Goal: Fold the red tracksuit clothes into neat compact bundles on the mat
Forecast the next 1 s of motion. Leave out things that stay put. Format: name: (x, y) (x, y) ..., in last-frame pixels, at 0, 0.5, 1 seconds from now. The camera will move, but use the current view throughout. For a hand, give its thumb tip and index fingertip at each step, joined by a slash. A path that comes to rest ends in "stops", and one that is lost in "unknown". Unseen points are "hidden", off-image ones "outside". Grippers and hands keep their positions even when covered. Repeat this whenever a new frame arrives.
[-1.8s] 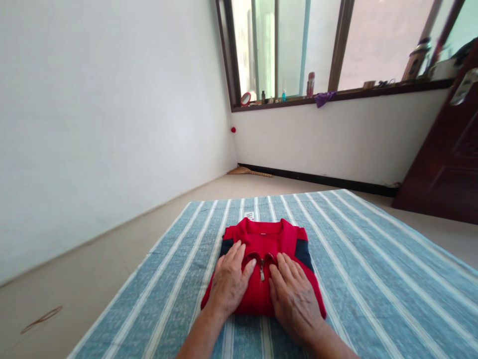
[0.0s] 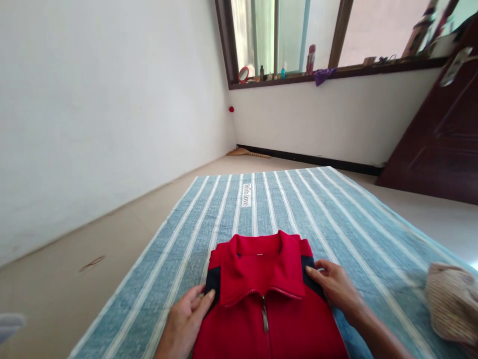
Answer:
left hand: (219, 292)/(215, 291) (219, 264)/(221, 264) (219, 256)/(221, 255)
right hand: (304, 269)/(309, 278) (304, 246)/(308, 263) (303, 245)/(305, 258)

